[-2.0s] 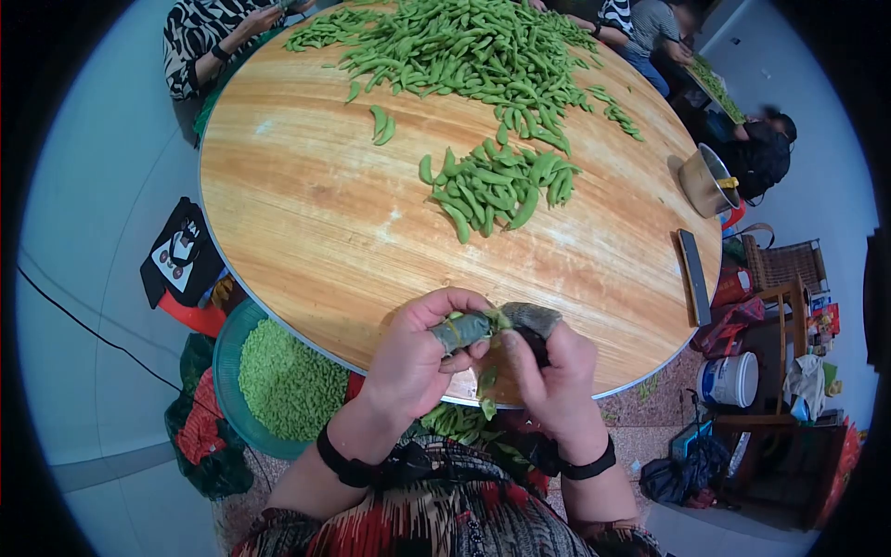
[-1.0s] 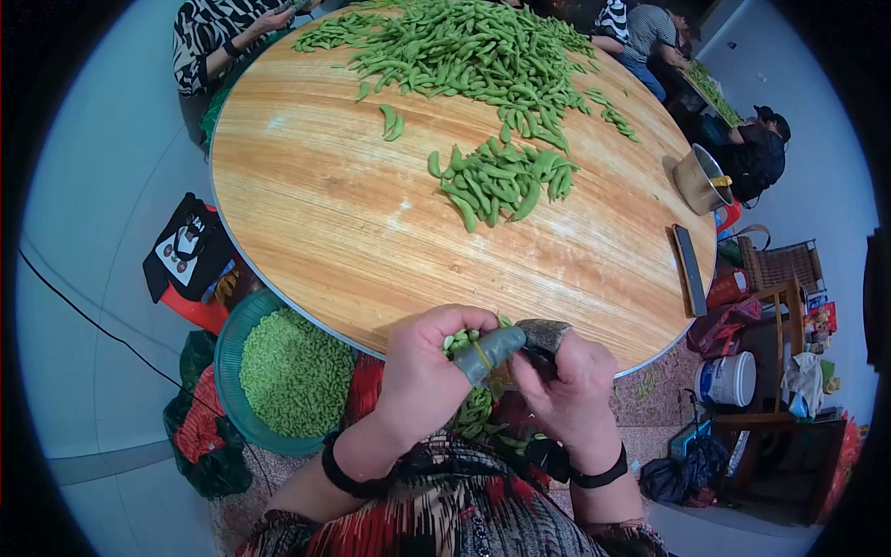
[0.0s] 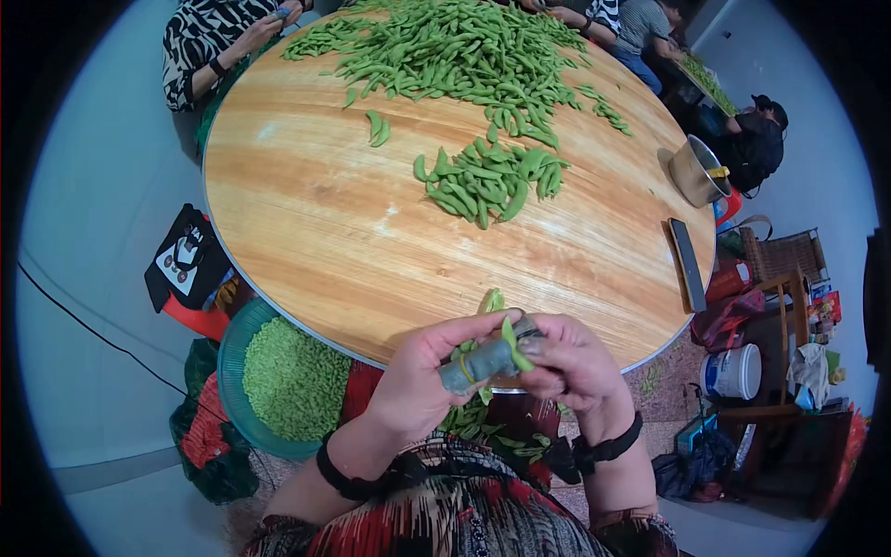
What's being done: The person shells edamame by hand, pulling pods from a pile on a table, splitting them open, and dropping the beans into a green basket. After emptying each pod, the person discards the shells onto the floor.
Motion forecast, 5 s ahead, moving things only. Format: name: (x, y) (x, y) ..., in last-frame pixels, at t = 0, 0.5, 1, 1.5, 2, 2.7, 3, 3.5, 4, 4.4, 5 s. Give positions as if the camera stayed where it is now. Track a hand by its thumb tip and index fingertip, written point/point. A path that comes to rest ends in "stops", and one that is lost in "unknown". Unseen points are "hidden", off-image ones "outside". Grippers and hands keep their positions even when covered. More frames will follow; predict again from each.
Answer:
green edamame pod: (514, 345) (505, 345) (510, 340) (496, 354) (496, 354) (487, 318) (480, 331) (476, 362) (479, 354) (482, 374) (482, 374)
small pile of edamame pods: (491, 181) (491, 181) (491, 181) (491, 181) (491, 181) (491, 181) (491, 181) (491, 181) (491, 181) (491, 181) (460, 219)
handful of shelled beans: (464, 348) (454, 329) (467, 328) (456, 345) hidden hidden hidden hidden (436, 342) hidden hidden
left hand: (497, 359)/(508, 322) (490, 335)/(486, 314) (504, 333)/(505, 315) (497, 346)/(490, 330) (473, 345)/(483, 324) (479, 314)/(491, 301) (461, 320)/(478, 306) (466, 343)/(477, 330) (468, 361)/(472, 321) (278, 306)/(277, 276) (273, 353)/(266, 326)
right hand: (527, 340)/(514, 349) (523, 346)/(521, 372) (530, 331)/(513, 355) (517, 346)/(500, 366) (514, 366)/(496, 372) (491, 330)/(496, 342) (491, 347)/(494, 355) (507, 349)/(492, 368) (487, 342)/(491, 352) (499, 318)/(493, 309) (525, 229)/(526, 217)

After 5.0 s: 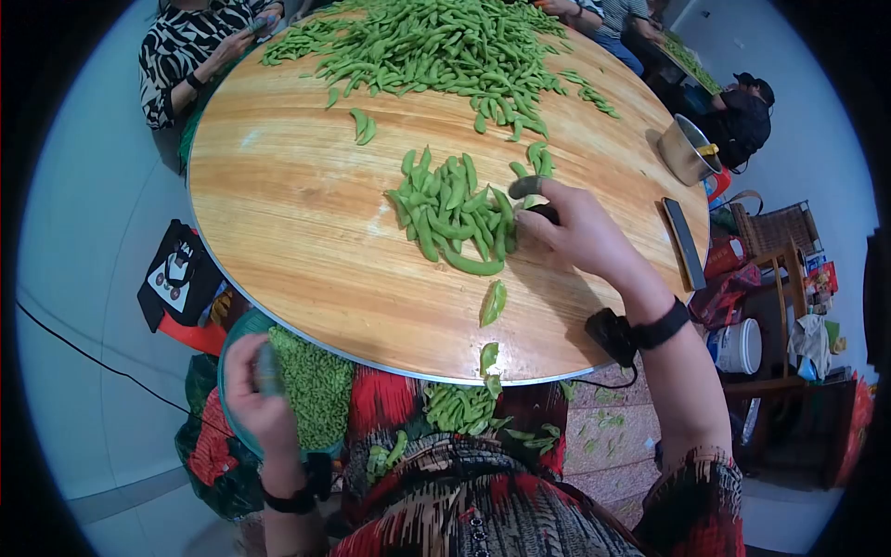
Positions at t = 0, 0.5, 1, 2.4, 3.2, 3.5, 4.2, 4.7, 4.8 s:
green edamame pod: hidden (495, 259) (499, 324) (493, 269) hidden hidden hidden hidden hidden
green edamame pod: hidden hidden (507, 255) (507, 255) (515, 253) (505, 297) (493, 298) (471, 290) (468, 288)
left hand: (272, 364)/(263, 337) (483, 354)/(484, 326) (501, 317)/(490, 312) (484, 275)/(496, 248) (448, 290)/(460, 268) (494, 278)/(516, 274) (515, 312)/(518, 298) (461, 310)/(478, 268) (455, 308)/(472, 266)
right hand: (522, 217)/(522, 205) (525, 286)/(534, 276) (531, 346)/(534, 373) (492, 285)/(506, 295) (516, 272)/(538, 269) (527, 307)/(528, 335) (525, 314)/(521, 340) (512, 261)/(530, 268) (499, 259)/(513, 258)

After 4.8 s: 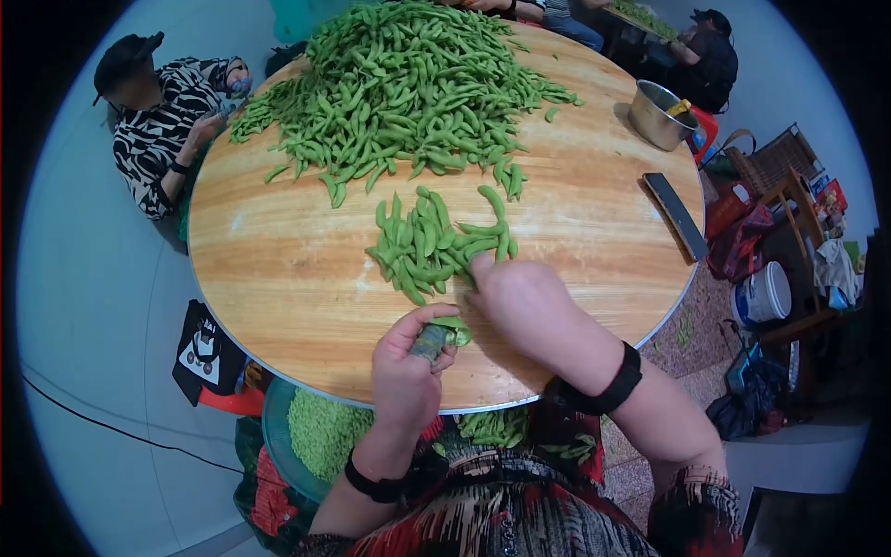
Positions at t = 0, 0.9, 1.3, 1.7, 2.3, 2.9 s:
green edamame pod: (452, 327) (498, 403) stops
green edamame pod: (466, 276) (488, 335) (498, 351) (485, 317) (502, 310) (490, 321)
left hand: (445, 348)/(450, 307) (475, 330)/(479, 330) (498, 352)/(497, 345) (502, 330)/(492, 307) (487, 336)/(501, 286) (478, 330)/(491, 299)
right hand: (477, 292)/(491, 287) (521, 345)/(526, 375) (515, 357)/(522, 381) (512, 330)/(520, 337) (508, 318)/(513, 313) (499, 324)/(513, 319)

